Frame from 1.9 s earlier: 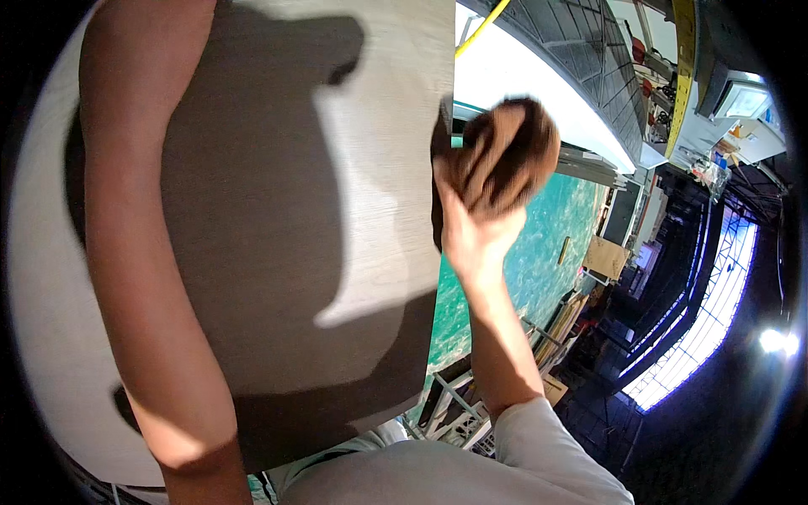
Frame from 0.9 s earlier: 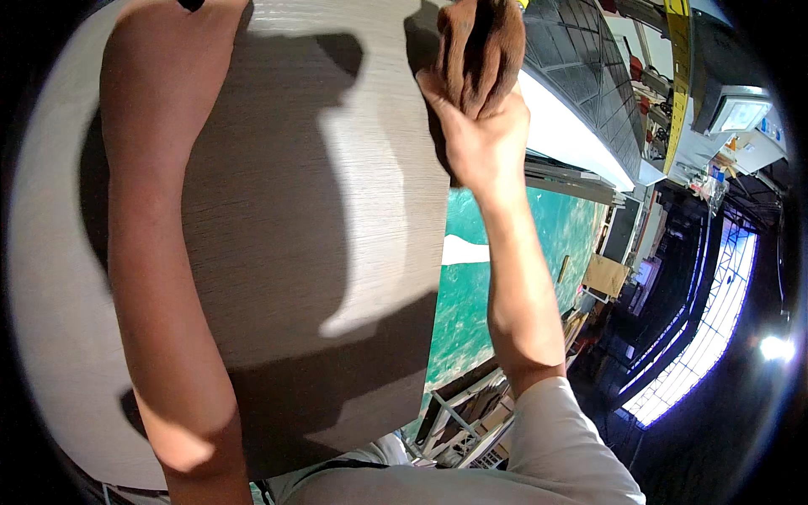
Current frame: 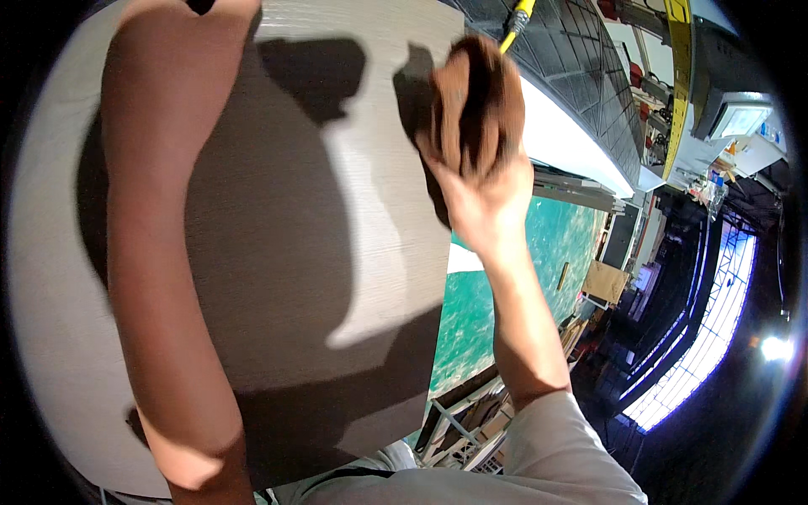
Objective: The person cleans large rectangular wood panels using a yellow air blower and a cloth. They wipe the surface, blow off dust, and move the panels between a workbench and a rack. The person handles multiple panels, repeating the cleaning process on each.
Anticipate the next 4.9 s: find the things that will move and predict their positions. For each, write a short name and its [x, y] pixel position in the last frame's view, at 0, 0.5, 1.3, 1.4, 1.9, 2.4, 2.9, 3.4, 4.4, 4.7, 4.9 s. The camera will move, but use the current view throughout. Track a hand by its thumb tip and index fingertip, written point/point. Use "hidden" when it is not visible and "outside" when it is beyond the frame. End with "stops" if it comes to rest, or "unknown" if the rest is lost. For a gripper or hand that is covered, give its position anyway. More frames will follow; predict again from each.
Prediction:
brown cloth: [477, 107] [486, 52] [490, 163] [488, 58] [480, 21] [516, 53] [482, 271] [463, 143] [480, 402] [499, 388] [518, 288]
left hand: outside outside outside outside outside outside outside outside [205, 150]/[213, 116] [241, 353]/[242, 339] [103, 294]/[90, 261]
right hand: [419, 131]/[463, 63] [439, 103]/[472, 41] [444, 151]/[483, 100] [438, 107]/[470, 63] [433, 53]/outside [453, 87]/[487, 62] [435, 268]/[474, 227] [425, 141]/[456, 85] [463, 406]/[478, 377] [503, 376]/[508, 354] [514, 275]/[515, 256]

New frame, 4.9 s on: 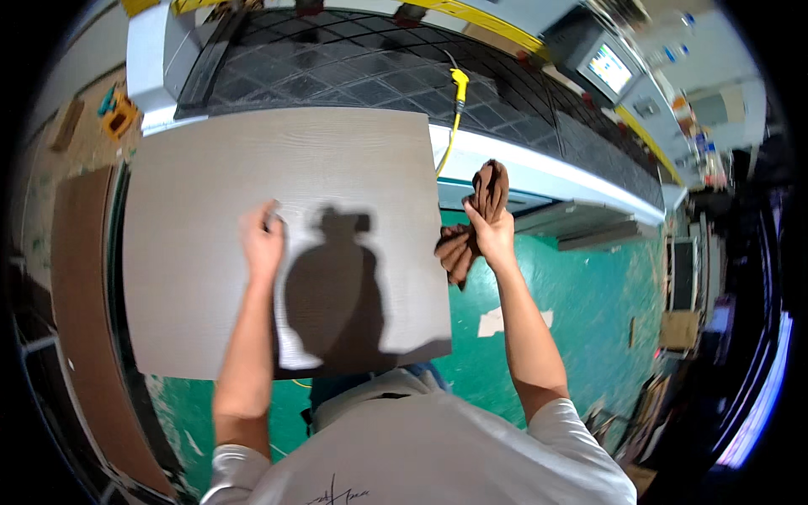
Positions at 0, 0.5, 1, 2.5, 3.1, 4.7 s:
brown cloth: [477, 217] [371, 104] [381, 98] [539, 262] [571, 268] [691, 102]
left hand: [277, 222]/[275, 206] [275, 129]/[262, 117] [296, 121]/[290, 113] [487, 291]/[489, 275] [486, 282]/[491, 273] [471, 296]/[465, 294]
right hand: [467, 205]/[471, 203] [428, 145]/[435, 117] [430, 140]/[438, 107] [526, 289]/[533, 254] [533, 260]/[530, 217] [666, 103]/[669, 98]

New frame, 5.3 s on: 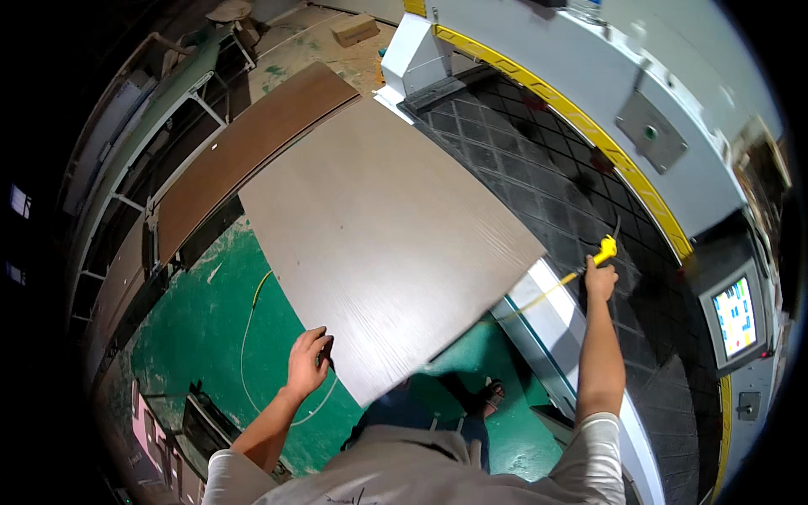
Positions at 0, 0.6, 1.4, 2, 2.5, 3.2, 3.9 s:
large grey-brown wood panel: [372, 234] [384, 224] [391, 221] [402, 230] [381, 238] [372, 244] [372, 245]
yellow air blower gun: [606, 249] [526, 356] [353, 437] [279, 396] [255, 405] [307, 468] [320, 427]
left hand: [320, 355]/[328, 336] [294, 287]/[303, 256] [287, 255]/[304, 234] [285, 222]/[301, 213] [264, 253]/[280, 245] [281, 293]/[303, 284] [288, 301]/[306, 286]
right hand: [590, 257]/[608, 269] [536, 370]/[535, 350] [370, 450]/[367, 451] [292, 406]/[305, 406] [264, 414]/[274, 407] [311, 464]/[313, 457] [309, 429]/[337, 412]

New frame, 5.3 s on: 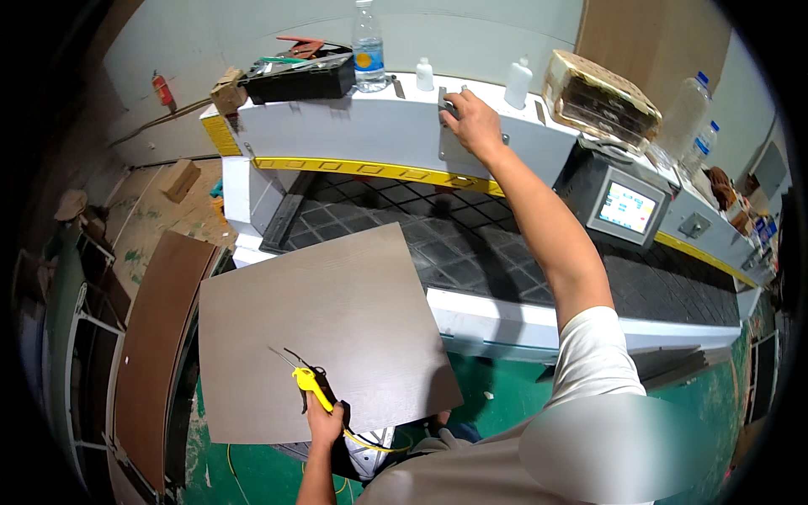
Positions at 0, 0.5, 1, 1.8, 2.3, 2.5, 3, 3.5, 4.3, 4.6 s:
large grey-brown wood panel: [322, 328] [322, 328] [322, 328] [322, 328] [322, 328] [322, 328] [319, 358] [305, 343] [317, 411] [212, 499]
yellow air blower gun: [309, 384] [314, 382] [311, 380] [314, 380] [313, 379] [316, 377] [292, 445] [206, 424] [179, 443] [67, 415]
thin metal scraper blade: [443, 100] [493, 360] [468, 395] [478, 401] [474, 397] [486, 395] [486, 405] [477, 404] outside outside
left hand: [339, 405]/[321, 389] [342, 401]/[321, 388] [339, 400]/[320, 387] [340, 400]/[322, 389] [341, 400]/[324, 388] [344, 398]/[326, 386] [328, 458]/[320, 445] [217, 423]/[221, 430] [194, 442]/[199, 441] [76, 409]/[83, 395]
right hand: [443, 113]/[447, 102] [501, 341]/[499, 343] [474, 399]/[470, 398] [477, 401]/[480, 399] [476, 398]/[478, 397] [488, 396]/[487, 393] [486, 390]/[483, 389] [473, 386]/[472, 390] [471, 495]/[470, 494] outside

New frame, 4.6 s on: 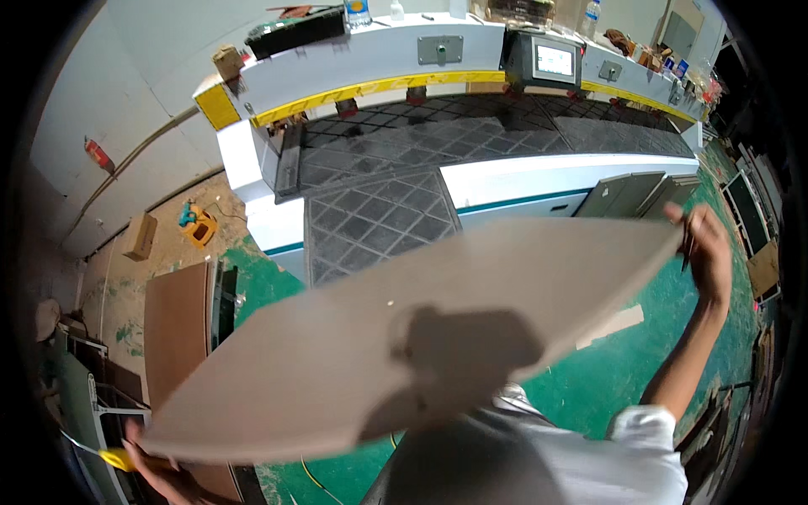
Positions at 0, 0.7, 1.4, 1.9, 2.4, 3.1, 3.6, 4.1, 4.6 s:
large grey-brown wood panel: [404, 322] [353, 176] [395, 249] [394, 249] [394, 249] [397, 262] [401, 256] [406, 261] [391, 266]
yellow air blower gun: [117, 458] [206, 288] [262, 330] [294, 396] [327, 304] [462, 312] [504, 364] [558, 263] [435, 202]
thin metal scraper blade: [687, 250] [501, 146] [481, 147] [454, 24] hidden hidden hidden hidden hidden
left hand: [127, 438]/[133, 419] [223, 278]/[228, 289] [280, 333]/[277, 339] [317, 395]/[315, 395] [335, 295]/[358, 316] [311, 324]/[295, 315] [382, 296]/[369, 279] [410, 316]/[395, 300] [295, 352]/[299, 355]
right hand: [695, 213]/[690, 225] [500, 127]/[497, 129] [483, 138]/[487, 137] [451, 23]/[452, 13] [351, 320]/[339, 320] [480, 315]/[474, 341] [524, 367]/[523, 377] [565, 271]/[559, 283] [445, 201]/[456, 216]

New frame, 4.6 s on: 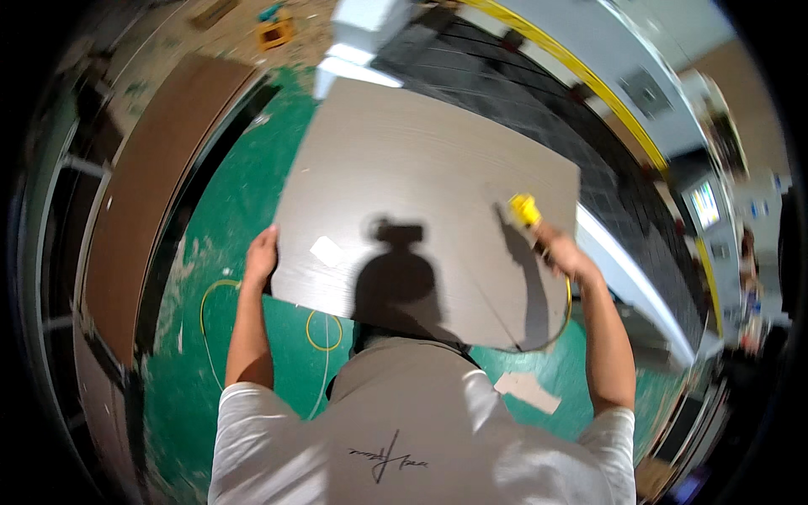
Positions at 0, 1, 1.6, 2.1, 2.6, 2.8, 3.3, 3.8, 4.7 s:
large grey-brown wood panel: [423, 208] [425, 216] [459, 241] [471, 200] [481, 171] [489, 165] [496, 154] [488, 145] [489, 144]
yellow air blower gun: [525, 211] [515, 105] [601, 285] [576, 264] [532, 264] [548, 253] [583, 237] [634, 160] [616, 151]
left hand: [272, 228]/[273, 230] [278, 243]/[280, 257] [335, 356]/[343, 353] [456, 361]/[449, 365] [448, 291]/[439, 239] [464, 279]/[449, 229] [495, 271]/[478, 219] [488, 268]/[474, 220] [482, 263]/[466, 218]
right hand: [535, 221]/[529, 239] [509, 112]/[510, 124] [586, 312]/[580, 291] [554, 289]/[554, 263] [520, 297]/[515, 285] [533, 283]/[529, 264] [568, 266]/[561, 244] [624, 172]/[614, 161] [605, 165]/[598, 162]

